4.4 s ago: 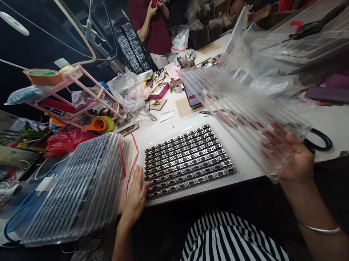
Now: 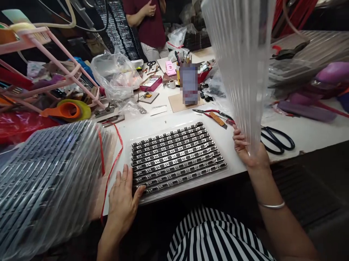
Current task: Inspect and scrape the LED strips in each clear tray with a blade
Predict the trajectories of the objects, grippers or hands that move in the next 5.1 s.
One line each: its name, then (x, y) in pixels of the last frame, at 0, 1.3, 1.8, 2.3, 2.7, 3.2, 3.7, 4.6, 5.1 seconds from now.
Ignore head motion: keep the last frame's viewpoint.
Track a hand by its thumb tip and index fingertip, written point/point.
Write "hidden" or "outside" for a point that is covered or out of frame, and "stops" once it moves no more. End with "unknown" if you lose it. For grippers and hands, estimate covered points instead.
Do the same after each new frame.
clear ribbed plastic tray: (241, 65) hidden hidden (180, 160) (179, 160) (179, 160) (169, 164) (189, 182) (194, 157)
clear ribbed plastic tray: (174, 159) (174, 159) (174, 159) (174, 159) (177, 163) (177, 161) (170, 163) (188, 189) (191, 155)
batch of black LED strips: (174, 158) (174, 158) (174, 158) (174, 158) (177, 160) (178, 159) (170, 162) (188, 184) (193, 155)
left hand: (142, 185)/(130, 166) (129, 188)/(116, 171) (98, 195)/(109, 173) (132, 188)/(128, 171) (136, 188)/(130, 170) (130, 182)/(129, 166) unknown

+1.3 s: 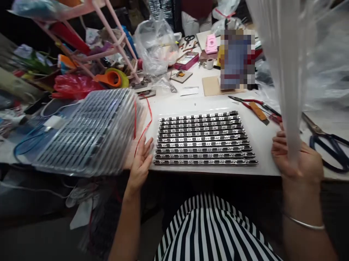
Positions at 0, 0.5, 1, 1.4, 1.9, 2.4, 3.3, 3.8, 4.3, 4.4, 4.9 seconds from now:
clear ribbed plastic tray: hidden hidden (203, 143) (202, 143) (201, 143) (190, 144) (207, 165) (221, 143) (200, 144) (201, 148) (199, 141)
clear ribbed plastic tray: (203, 141) (203, 141) (203, 141) (201, 144) (202, 142) (193, 143) (207, 170) (221, 139) (202, 140) (202, 145) (200, 136)
batch of black LED strips: (203, 139) (203, 139) (203, 139) (201, 142) (202, 141) (192, 142) (207, 166) (221, 140) (201, 141) (201, 146) (199, 138)
left hand: (154, 153)/(145, 136) (132, 150)/(140, 136) (157, 154)/(155, 139) (159, 154)/(156, 139) (155, 148)/(155, 135) unknown

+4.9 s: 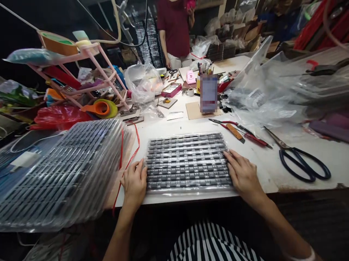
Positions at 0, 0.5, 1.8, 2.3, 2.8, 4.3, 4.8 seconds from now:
clear ribbed plastic tray: (188, 166) (187, 168) (189, 166) (189, 166) (192, 165) (197, 167) (197, 166)
clear ribbed plastic tray: (188, 162) (188, 162) hidden (74, 157) stops
batch of black LED strips: (188, 162) (187, 164) (189, 163) (189, 163) (191, 162) (197, 164) (196, 164)
right hand: (231, 167)/(225, 155) (231, 164)/(227, 150) (234, 158)/(229, 149) (205, 153)/(199, 148) (207, 131)/(202, 127) (217, 134)/(217, 131) (217, 134)/(217, 132)

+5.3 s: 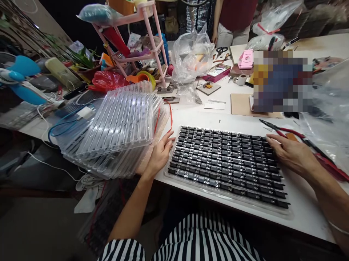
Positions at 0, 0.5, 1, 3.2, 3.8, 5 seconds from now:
orange-handled scraper blade: (292, 138) (292, 138) (292, 138) (306, 139) (302, 140) (317, 138)
left hand: (172, 141)/(173, 131) (173, 153)/(176, 143) (178, 158)/(179, 146) (194, 142)/(188, 128) (217, 164)/(211, 140) (233, 173)/(230, 147)
right hand: (268, 139)/(266, 136) (292, 142)/(291, 139) (310, 167)/(313, 169) (294, 142)/(314, 121) (294, 143)/(308, 122) (316, 143)/(328, 118)

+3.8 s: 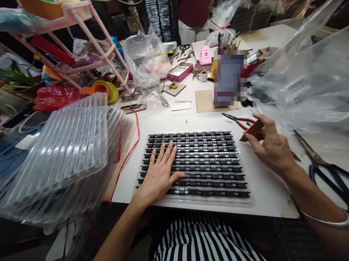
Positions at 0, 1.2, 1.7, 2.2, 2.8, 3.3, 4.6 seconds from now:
clear ribbed plastic tray: (193, 165) (193, 165) (193, 165) (192, 169) (183, 168) stops
batch of black LED strips: (193, 163) (193, 163) (193, 163) (192, 165) (183, 165) stops
orange-handled scraper blade: (253, 130) (284, 131) (334, 173) (293, 174) (260, 175) (269, 189) (256, 178)
left hand: (184, 172)/(177, 147) (200, 178)/(194, 151) (157, 182)/(147, 159) (157, 196)/(141, 167) (156, 196)/(142, 170) (154, 195)/(136, 170) (145, 189)/(131, 164)
right hand: (247, 135)/(253, 114) (261, 134)/(265, 109) (290, 163)/(326, 139) unknown

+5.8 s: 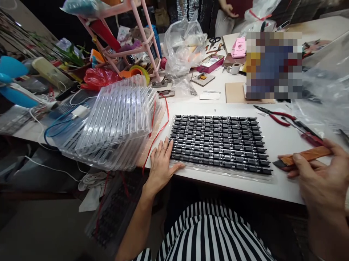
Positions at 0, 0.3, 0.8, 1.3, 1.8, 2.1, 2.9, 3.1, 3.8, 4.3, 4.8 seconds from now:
orange-handled scraper blade: (303, 157) (302, 157) (302, 144) (201, 121) (198, 123) (197, 124) (297, 145) (319, 151) (329, 156) (192, 134) (187, 134)
left hand: (184, 163)/(173, 140) (186, 163)/(173, 139) (207, 168)/(195, 142) (214, 169)/(197, 143) (214, 169)/(197, 143) (214, 169)/(197, 143) (186, 163)/(174, 142) (183, 164)/(176, 150) (182, 166)/(177, 151) (192, 168)/(188, 153) (192, 168)/(188, 154)
right hand: (289, 158)/(322, 139) (287, 157)/(321, 139) (281, 148)/(313, 124) (196, 126)/(198, 108) (192, 126)/(195, 111) (194, 128)/(194, 112) (284, 148)/(313, 129) (297, 155)/(339, 137) (302, 158)/(348, 140) (188, 138)/(190, 116) (181, 137)/(184, 119)

